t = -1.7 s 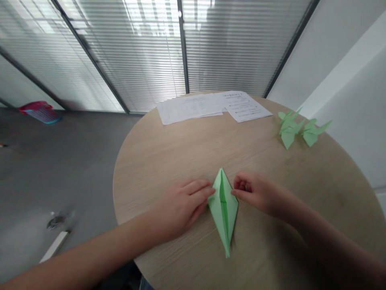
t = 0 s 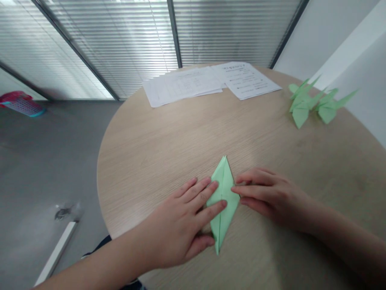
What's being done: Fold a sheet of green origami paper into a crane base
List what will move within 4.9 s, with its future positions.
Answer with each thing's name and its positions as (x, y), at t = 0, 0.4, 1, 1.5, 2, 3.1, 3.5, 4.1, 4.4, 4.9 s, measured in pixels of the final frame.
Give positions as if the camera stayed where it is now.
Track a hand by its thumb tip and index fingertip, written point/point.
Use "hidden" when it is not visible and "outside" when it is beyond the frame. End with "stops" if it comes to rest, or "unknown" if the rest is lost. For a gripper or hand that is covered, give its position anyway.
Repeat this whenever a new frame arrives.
left hand: (214, 245)/(225, 205) (214, 246)/(226, 204) (215, 247)/(226, 203) (215, 245)/(226, 202) (215, 245)/(226, 203) (214, 243)/(226, 203) (215, 246)/(226, 204) (207, 260)/(213, 207) outside/(222, 223) (211, 280)/(216, 228)
right hand: (243, 197)/(233, 194) (242, 195)/(235, 195) (244, 195)/(233, 197) (246, 203)/(238, 204) (244, 196)/(235, 192) (236, 182)/(229, 162) (237, 185)/(229, 166) (236, 196)/(217, 192) (236, 197)/(217, 191) (233, 215)/(217, 190)

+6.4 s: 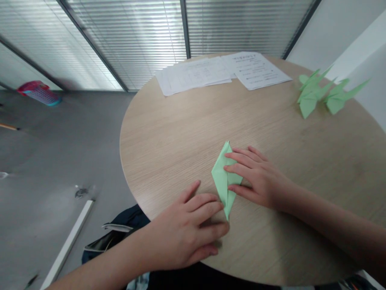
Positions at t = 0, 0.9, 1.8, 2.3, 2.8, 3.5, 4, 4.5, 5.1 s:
green diamond-shaped folded paper: (227, 177) (224, 178) (227, 158) (230, 159) (234, 159) (236, 159) (232, 158) (230, 164) (235, 163)
left hand: (218, 250)/(227, 231) (216, 159)/(212, 153) (242, 129)/(239, 137) (236, 125)/(237, 128) (236, 125)/(237, 127) (240, 127)/(241, 129) (241, 127)/(237, 128) (242, 132)/(235, 133) (246, 135)/(238, 155)
right hand: (231, 184)/(225, 172) (229, 155)/(229, 154) (238, 136)/(243, 142) (241, 127)/(241, 137) (242, 129)/(241, 133) (241, 129)/(241, 129) (241, 128)/(240, 127) (239, 131)/(240, 134) (250, 122)/(252, 128)

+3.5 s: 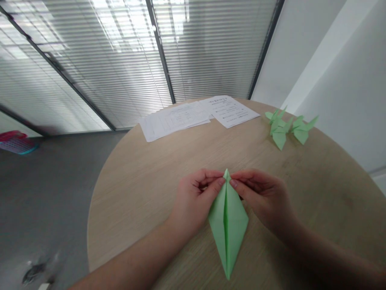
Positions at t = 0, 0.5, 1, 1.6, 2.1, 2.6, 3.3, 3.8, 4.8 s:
green diamond-shaped folded paper: (228, 221) (224, 222) (223, 230) (229, 224) (248, 193) (242, 219) (240, 218) stops
left hand: (226, 180)/(227, 179) (227, 181)/(223, 180) (229, 185)/(222, 186) (234, 186)/(231, 207) (231, 190)/(229, 207) (240, 217)/(249, 209) (241, 228)/(252, 209) (234, 213)/(245, 203) outside
right hand: (228, 183)/(227, 181) (227, 183)/(226, 179) (226, 186)/(228, 186) (235, 173)/(238, 177) (259, 152)/(264, 157) (231, 174)/(232, 177) stops

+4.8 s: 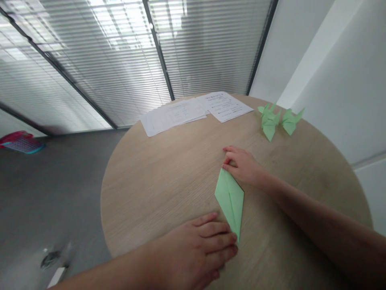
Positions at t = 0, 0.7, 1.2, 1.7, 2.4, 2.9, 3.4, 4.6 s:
green diamond-shaped folded paper: (230, 197) (234, 198) (232, 196) (229, 195) (217, 161) (212, 157) (210, 169) (213, 175)
left hand: (224, 281)/(242, 257) (229, 202)/(242, 188) (240, 282)/(258, 239) (219, 198)/(223, 179) (216, 158)/(215, 169) (215, 158)/(214, 164) (201, 144)/(206, 154) (204, 145)/(213, 151)
right hand: (224, 165)/(225, 167) (225, 165)/(225, 166) (224, 165)/(225, 166) (225, 161)/(227, 163) (216, 164)/(217, 168) (213, 177)/(217, 182) (220, 196)/(219, 193) (215, 165)/(213, 174)

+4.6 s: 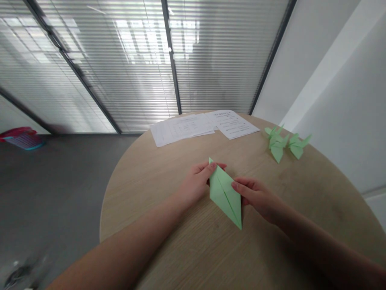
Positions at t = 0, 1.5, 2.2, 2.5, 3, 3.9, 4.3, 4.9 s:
green diamond-shaped folded paper: (226, 193) (227, 194) (232, 202) (238, 190) (239, 187) (247, 174) (248, 172) (255, 168)
left hand: (219, 162)/(226, 167) (221, 162)/(227, 167) (229, 169)/(235, 177) (230, 176)/(230, 184) (229, 180)/(228, 188) (242, 196)/(238, 205) (242, 207)/(237, 218) (238, 208)/(231, 217)
right hand: (230, 183)/(224, 192) (229, 186)/(241, 194) (225, 191)/(227, 201) (232, 180)/(230, 187) (235, 176)/(236, 184) (249, 163)/(245, 170) (249, 163)/(244, 168) (257, 157)/(252, 160)

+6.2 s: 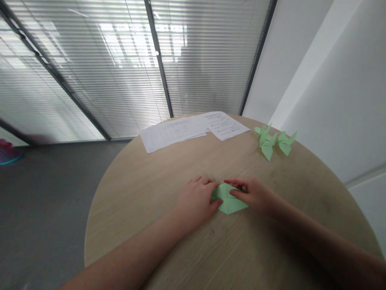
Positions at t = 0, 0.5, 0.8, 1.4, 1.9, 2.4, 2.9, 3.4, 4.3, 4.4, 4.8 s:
green diamond-shaped folded paper: (228, 199) (229, 205) (229, 208) (228, 208) (229, 211) stops
left hand: (220, 201)/(219, 190) (219, 195)/(217, 197) (220, 197)/(220, 196) (219, 198)/(220, 199) (224, 208)/(224, 204) (225, 209)/(226, 207) (224, 209)/(227, 211) (224, 211)/(226, 211) (223, 211)/(226, 209) (223, 213)/(225, 210) (225, 217)/(226, 210)
right hand: (231, 192)/(222, 184) (230, 193)/(223, 188) (228, 194)/(220, 187) (231, 198)/(229, 202) (237, 206)/(229, 206) (241, 209)/(231, 208) (241, 208)/(232, 210) (237, 205)/(230, 203) (244, 200)/(238, 201) (241, 205)/(233, 204) (240, 212)/(232, 210)

